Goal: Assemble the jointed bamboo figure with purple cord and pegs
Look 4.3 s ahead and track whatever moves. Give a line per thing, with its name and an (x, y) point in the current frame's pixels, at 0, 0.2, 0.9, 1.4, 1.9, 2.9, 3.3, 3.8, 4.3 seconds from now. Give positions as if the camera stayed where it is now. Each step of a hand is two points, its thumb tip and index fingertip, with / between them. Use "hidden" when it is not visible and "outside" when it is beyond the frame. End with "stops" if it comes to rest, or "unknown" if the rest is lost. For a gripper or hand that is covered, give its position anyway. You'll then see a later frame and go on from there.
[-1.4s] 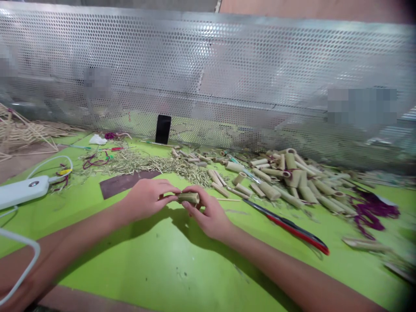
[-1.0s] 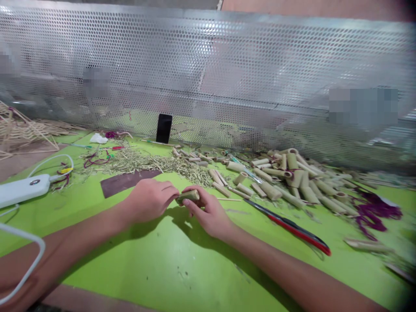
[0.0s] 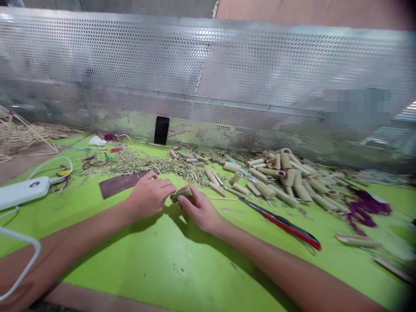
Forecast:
short green bamboo tube: (181, 194) (180, 194) (183, 196) (182, 200) (183, 209) (182, 196) (183, 196) (185, 199) (186, 198)
left hand: (166, 191)/(173, 194) (167, 189)/(172, 194) (178, 198)/(174, 196) (179, 198)/(171, 209) (150, 171)/(150, 178) (173, 200)/(175, 194) (174, 197)/(171, 194) (175, 194)/(173, 194) (174, 194)/(175, 193)
right hand: (177, 196)/(178, 199) (177, 195)/(179, 200) (177, 196)/(179, 201) (179, 199)/(180, 209) (180, 207)/(180, 214) (178, 198)/(178, 193) (179, 200)/(181, 197) stops

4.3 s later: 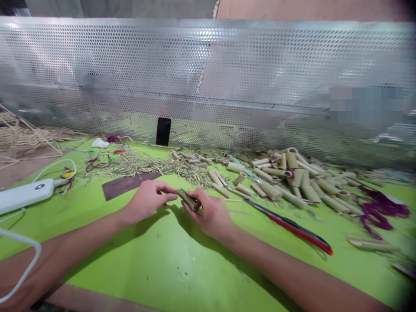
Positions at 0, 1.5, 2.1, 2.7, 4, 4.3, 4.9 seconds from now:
short green bamboo tube: (188, 200) (189, 204) (200, 187) (188, 198) (185, 205) (184, 204) (183, 202)
left hand: (176, 196)/(177, 195) (173, 197)/(173, 200) (160, 180)/(159, 185) (162, 184)/(164, 177) (175, 205)/(173, 210) (172, 203)/(168, 206) (120, 158)/(119, 158)
right hand: (183, 203)/(184, 198) (182, 206)/(184, 203) (195, 190)/(197, 187) (184, 201)/(185, 195) (180, 205)/(180, 209) (178, 203)/(178, 207) (178, 208)/(178, 201)

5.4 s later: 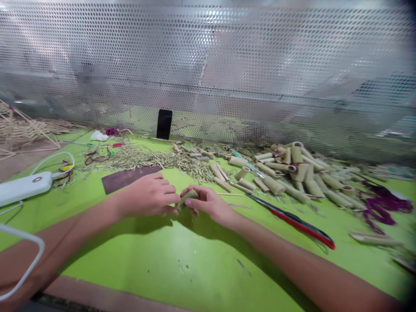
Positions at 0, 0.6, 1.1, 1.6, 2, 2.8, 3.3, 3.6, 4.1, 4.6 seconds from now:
short green bamboo tube: (187, 198) (188, 204) (188, 203) (190, 200) (187, 198) (188, 205) (188, 210) (187, 215) (186, 214) (186, 207)
left hand: (180, 211)/(175, 203) (179, 209)/(177, 210) (177, 206)/(174, 210) (179, 205)/(178, 208) (180, 206)/(174, 208) (156, 178)/(152, 183) (150, 164)/(152, 157) (186, 206)/(192, 203) (183, 202)/(184, 203) (177, 198)/(176, 202)
right hand: (182, 202)/(181, 200) (182, 207)/(182, 207) (183, 203)/(182, 204) (184, 198)/(184, 201) (182, 194)/(184, 200) (183, 200)/(183, 206) (181, 208)/(183, 212) (180, 213)/(179, 214) (179, 213)/(176, 212) (183, 204)/(181, 206)

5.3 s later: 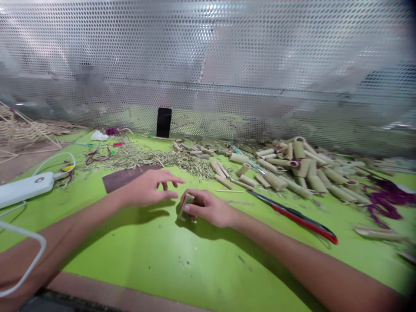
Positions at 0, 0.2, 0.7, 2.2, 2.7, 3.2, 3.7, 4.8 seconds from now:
short green bamboo tube: (186, 207) (186, 210) (185, 208) (185, 204) (189, 199) (190, 199) (188, 200) (187, 200)
left hand: (179, 193)/(184, 183) (184, 204)/(192, 199) (184, 201)/(190, 199) (185, 199)/(190, 198) (189, 196)/(175, 207) (186, 195)/(177, 208) (185, 196)/(175, 208) (180, 206)/(171, 207)
right hand: (180, 208)/(181, 209) (180, 210)/(179, 209) (178, 209)/(179, 208) (180, 206)/(180, 205) (184, 204)/(187, 200) (185, 204)/(188, 200) (184, 203)/(188, 201) (185, 205)/(187, 204)

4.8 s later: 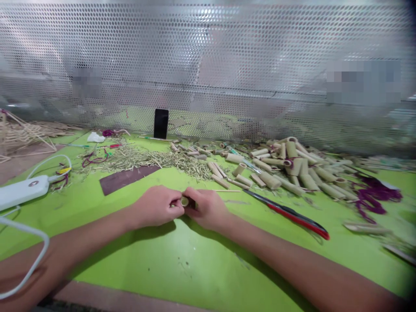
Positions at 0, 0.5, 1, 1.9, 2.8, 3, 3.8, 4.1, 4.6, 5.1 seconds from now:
short green bamboo tube: (185, 201) (187, 197) (197, 186) (187, 205) (187, 204) (186, 204) (185, 202) (189, 197) (190, 191) (188, 202)
left hand: (178, 206)/(169, 208) (179, 200)/(169, 202) (114, 156)/(106, 160) (185, 201)/(176, 208) (184, 206)/(176, 209) (180, 204)/(175, 209) (176, 203)/(169, 209) (133, 161)/(128, 167) (153, 167)/(151, 163) (186, 217)/(178, 211)
right hand: (183, 206)/(185, 204) (183, 201)/(188, 203) (192, 190)/(195, 182) (185, 209)/(184, 203) (185, 211)/(182, 201) (185, 208)/(183, 201) (185, 207)/(182, 202) (185, 203)/(184, 195) (187, 196)/(185, 186) (183, 202)/(184, 204)

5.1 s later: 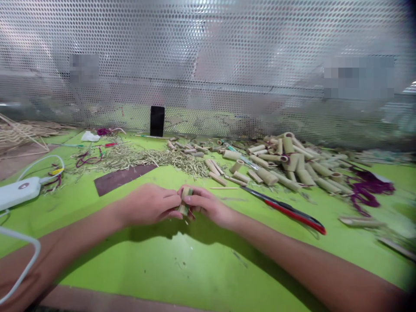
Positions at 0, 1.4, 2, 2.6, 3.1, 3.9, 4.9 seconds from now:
left hand: (183, 216)/(175, 210) (164, 185)/(158, 194) (150, 165)/(142, 167) (181, 199)/(183, 206) (170, 201)/(166, 207) (178, 211)/(171, 202) (177, 206)/(173, 209)
right hand: (179, 201)/(181, 203) (182, 196)/(181, 205) (188, 194)/(184, 199) (179, 191)/(181, 197) (178, 192)/(179, 203) (185, 198)/(181, 201) (179, 193)/(179, 197)

